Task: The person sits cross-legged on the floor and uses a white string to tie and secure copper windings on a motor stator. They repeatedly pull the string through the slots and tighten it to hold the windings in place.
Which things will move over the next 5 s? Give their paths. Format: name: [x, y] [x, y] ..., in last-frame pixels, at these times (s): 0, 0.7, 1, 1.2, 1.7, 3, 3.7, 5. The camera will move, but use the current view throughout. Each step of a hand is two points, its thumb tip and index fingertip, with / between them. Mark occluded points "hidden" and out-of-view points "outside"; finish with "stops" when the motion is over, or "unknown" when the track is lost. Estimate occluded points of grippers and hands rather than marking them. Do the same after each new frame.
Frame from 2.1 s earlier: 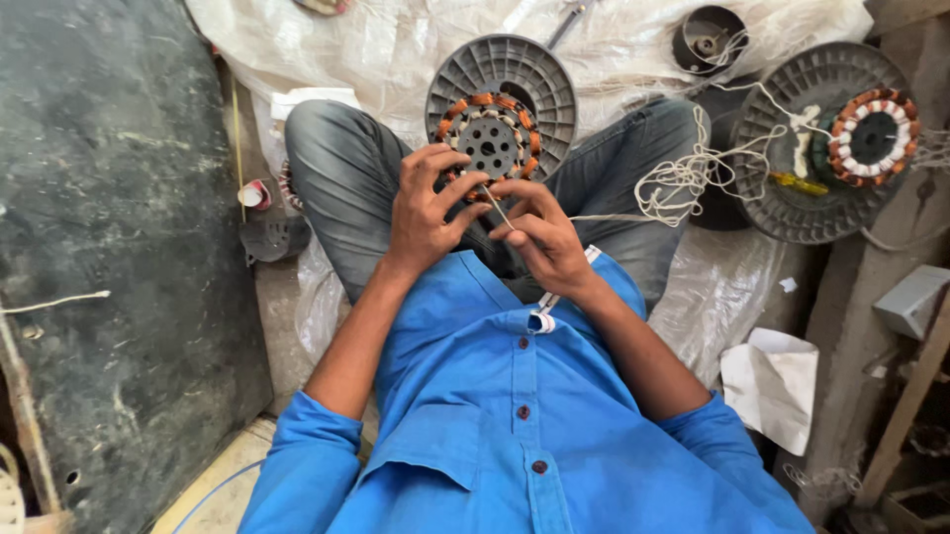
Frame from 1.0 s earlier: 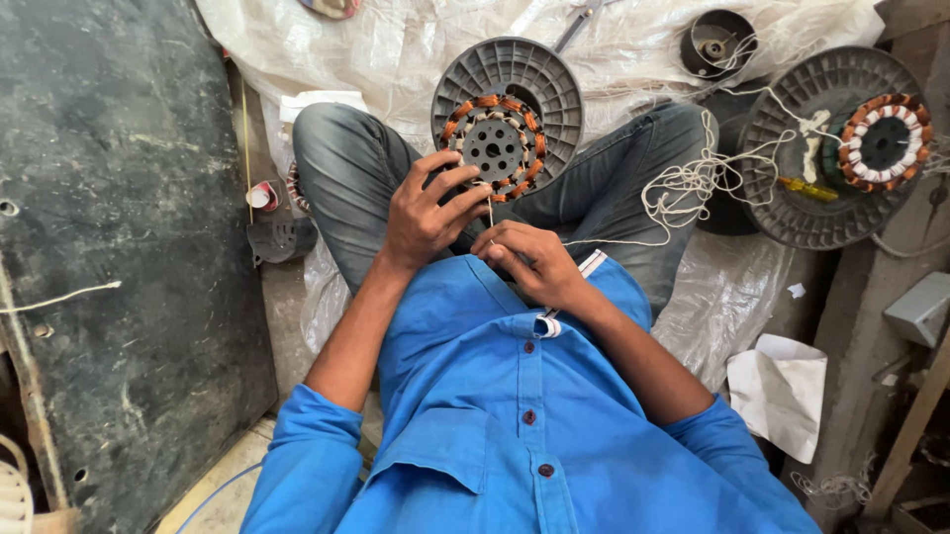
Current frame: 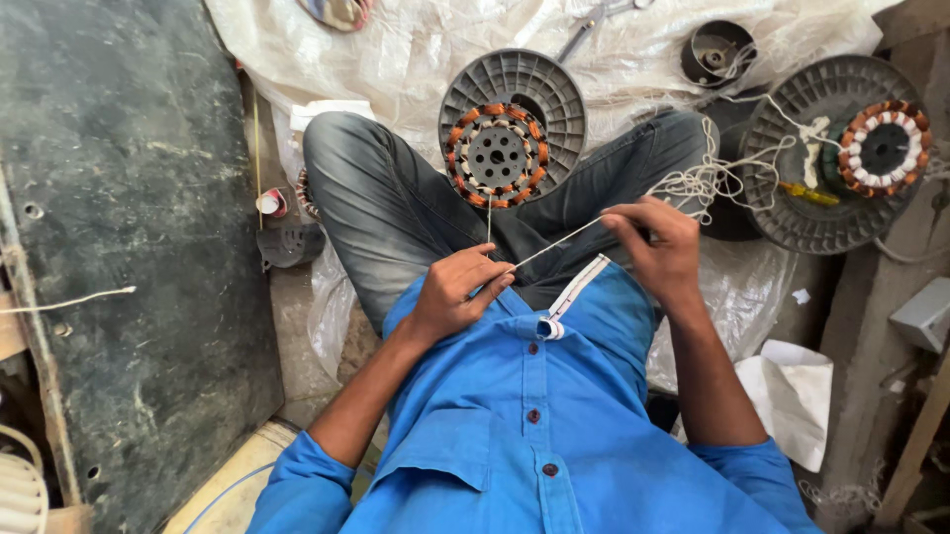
white string: [601, 221] [516, 212] [627, 236] [492, 227] [491, 237] [487, 253] [493, 241] [472, 222]
left hand: [513, 279]/[512, 268] [364, 222]/[352, 201] [499, 291]/[497, 255] [410, 238]/[422, 232] [490, 249]/[491, 234] [487, 284]/[482, 229] [500, 263]/[498, 218] [445, 198]/[428, 189]
right hand: [606, 219]/[609, 213] [590, 212]/[593, 202] [488, 279]/[494, 268] [549, 232]/[552, 223] [500, 253]/[505, 241] [506, 264]/[507, 255] [507, 252]/[506, 240] [503, 251]/[503, 237]

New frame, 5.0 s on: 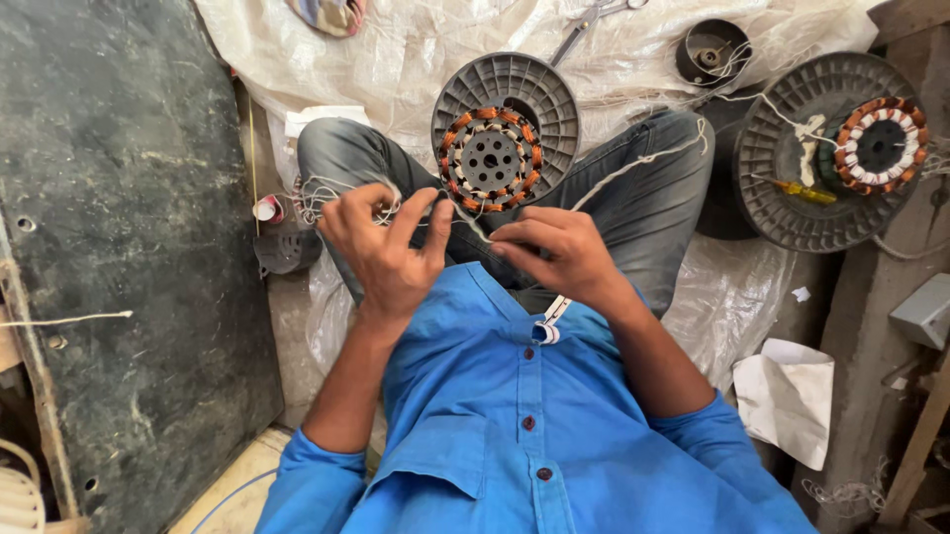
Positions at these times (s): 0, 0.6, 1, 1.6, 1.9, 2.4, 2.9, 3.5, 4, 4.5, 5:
white string: [469, 225] [486, 259] [364, 218] [425, 213] [392, 215] [360, 213] stops
copper-wound stator with white inner coils: [880, 145] [880, 145] [880, 145] [880, 145] [880, 145] [880, 145] [879, 124] [901, 119] [869, 126] [870, 143] [870, 143]
left hand: [441, 202]/[425, 193] [495, 277]/[489, 270] [273, 174]/[236, 155] [393, 209]/[394, 209] [371, 198]/[352, 180] [488, 248]/[493, 248] [481, 245]/[483, 240] [479, 247]/[479, 242] [474, 246]/[475, 242] [491, 239]/[496, 236] [531, 268]/[533, 263]
right hand: [500, 253]/[500, 239] [501, 260]/[501, 248] [562, 213]/[567, 204] [567, 224]/[568, 214] [569, 206]/[570, 194] [565, 246]/[566, 210] [798, 149]/[887, 98] outside/[937, 103] [849, 143]/[882, 125] [707, 185]/[689, 191] [558, 201]/[539, 193]

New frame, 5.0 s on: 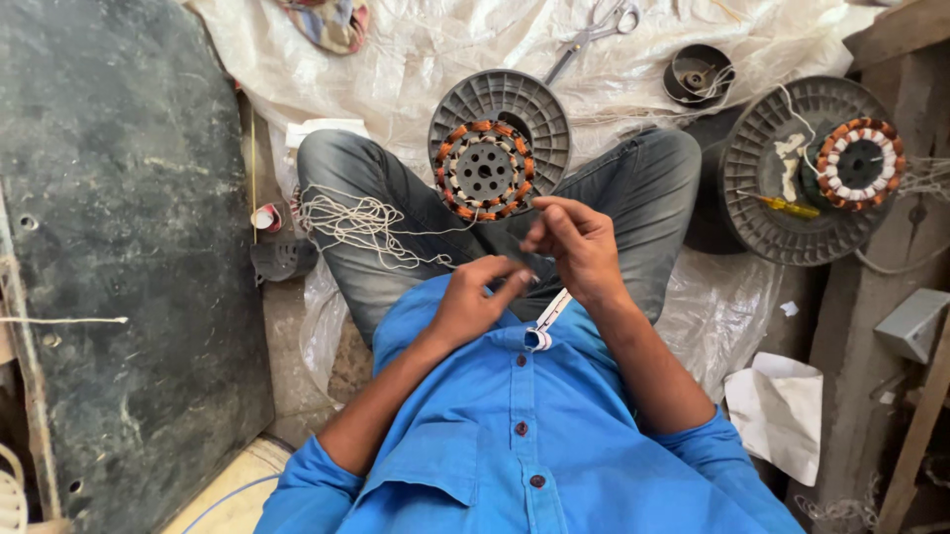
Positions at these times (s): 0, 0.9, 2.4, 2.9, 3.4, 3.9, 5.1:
left hand: [528, 277]/[529, 273] [489, 252]/[480, 253] [462, 226]/[460, 220] [471, 223]/[465, 204] [490, 232]/[484, 219] [497, 252]/[499, 250] [490, 285]/[499, 287]
right hand: [554, 212]/[535, 204] [518, 244]/[517, 231] [496, 184]/[498, 177] [484, 189]/[486, 177] [485, 226]/[485, 203] [518, 223]/[518, 217] [507, 298]/[493, 256]

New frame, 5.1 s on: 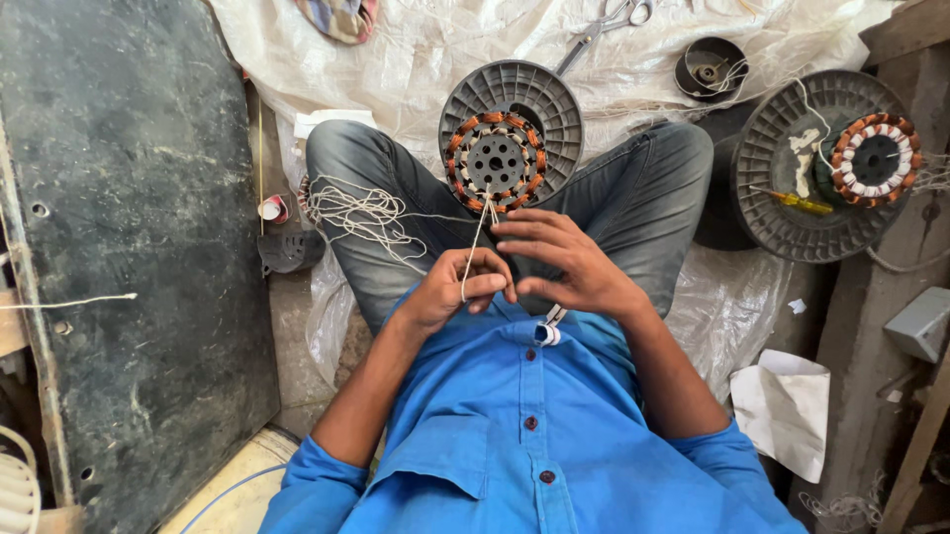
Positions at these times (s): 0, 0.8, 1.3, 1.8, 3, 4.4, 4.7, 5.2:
white string: [368, 217] [363, 214] [367, 211] [483, 202] [490, 215] [539, 202] [642, 167] [715, 189]
left hand: [497, 279]/[505, 281] [494, 227]/[501, 222] [476, 229]/[478, 224] [495, 239]/[496, 228] [493, 239]/[491, 228] [496, 228]/[495, 216] [482, 224]/[483, 214] [490, 233]/[491, 223]
right hand: [515, 292]/[502, 250] [583, 203]/[603, 157] [800, 109]/[819, 108] [652, 174]/[633, 177] [527, 236]/[543, 218] [535, 228]/[544, 229] [821, 119]/[799, 133] [563, 214]/[554, 221]

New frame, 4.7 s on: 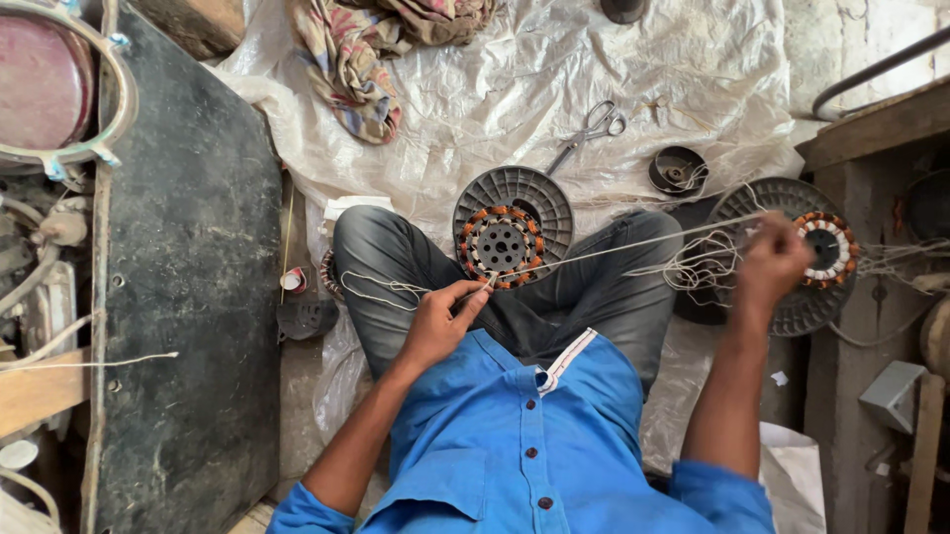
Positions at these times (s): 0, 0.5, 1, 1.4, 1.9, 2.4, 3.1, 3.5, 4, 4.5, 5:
white string: [623, 248] [687, 267] [698, 263] [693, 258] [704, 268] [708, 266] [703, 268] [702, 267] [702, 269] [682, 266] [698, 266]
left hand: [486, 294]/[487, 286] [494, 302]/[494, 293] [493, 305]/[495, 296] [476, 297]/[480, 290] [487, 273]/[499, 271] [479, 245]/[484, 230] [489, 287]/[494, 270] [491, 287]/[495, 268] [489, 284]/[493, 268] [490, 284]/[492, 269] [492, 274]/[490, 265]
right hand: [770, 211]/[755, 222] [558, 287]/[550, 293] [546, 288]/[561, 262] [741, 215]/[730, 222] [497, 294]/[494, 274] [514, 280]/[512, 273] [511, 277]/[512, 268] [506, 255]/[509, 246] [552, 266]/[581, 231] [749, 221]/[734, 230] [527, 309]/[525, 310]

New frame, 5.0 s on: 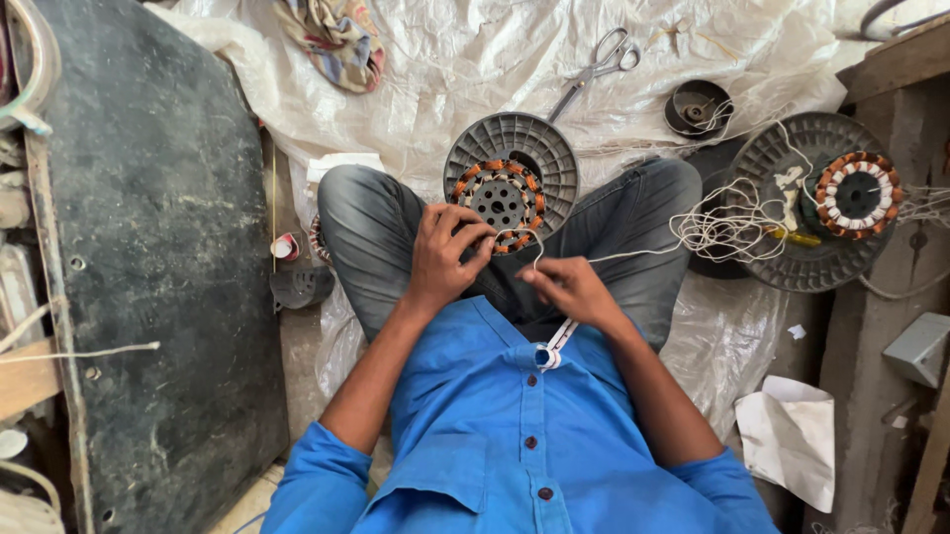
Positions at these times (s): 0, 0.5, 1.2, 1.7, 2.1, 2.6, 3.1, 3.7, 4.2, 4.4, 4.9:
white string: [718, 227] [727, 233] [722, 231] [736, 251] [726, 243] [728, 231] [729, 235] [728, 232] [539, 247] [619, 290] [511, 262]
left hand: [491, 240]/[489, 231] [494, 239]/[492, 230] [488, 258]/[488, 228] [485, 258]/[484, 229] [506, 282]/[504, 269] [504, 303]/[503, 293] [509, 308]/[509, 279] [461, 295]/[448, 259] [259, 236]/[218, 224] [491, 324]/[482, 281] [377, 231]/[337, 196]
right hand: [530, 276]/[527, 276] [514, 345]/[493, 321] [511, 339]/[489, 317] [484, 342]/[463, 324] [492, 320]/[478, 310] [609, 253]/[606, 241] [516, 296]/[514, 288] [530, 300]/[530, 287] [605, 254]/[606, 245] [519, 317]/[518, 304] [554, 286]/[554, 276]

